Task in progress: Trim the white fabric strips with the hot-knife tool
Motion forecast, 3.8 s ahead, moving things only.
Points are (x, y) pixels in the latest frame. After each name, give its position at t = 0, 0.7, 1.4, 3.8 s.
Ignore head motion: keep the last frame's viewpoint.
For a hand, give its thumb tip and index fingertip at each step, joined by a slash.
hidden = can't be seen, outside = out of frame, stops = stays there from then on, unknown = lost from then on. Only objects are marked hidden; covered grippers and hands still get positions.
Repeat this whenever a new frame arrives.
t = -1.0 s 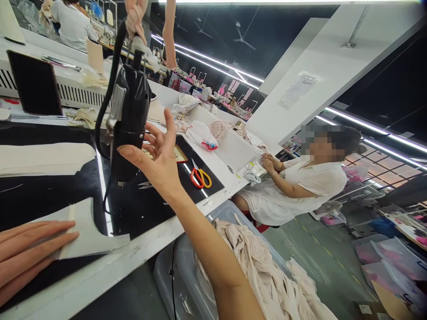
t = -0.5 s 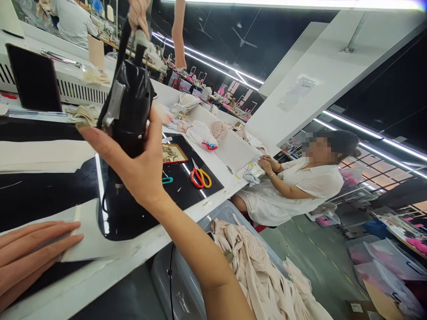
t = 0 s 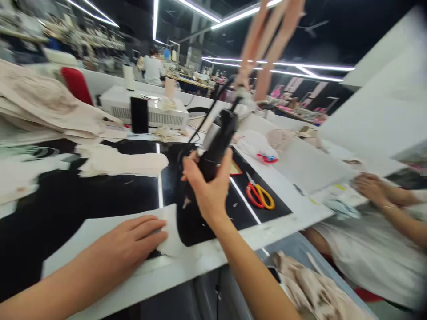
black hot-knife tool: (215, 147) (209, 153) (201, 152) (200, 148)
white fabric piece with strip: (113, 236) (116, 237) (108, 240) (101, 241)
left hand: (141, 242)/(166, 239) (168, 225)/(171, 226) (165, 225)/(167, 228) (150, 225)/(171, 224)
right hand: (182, 156)/(205, 144) (189, 158)/(203, 155) (182, 156)/(193, 155) (172, 155)/(187, 152)

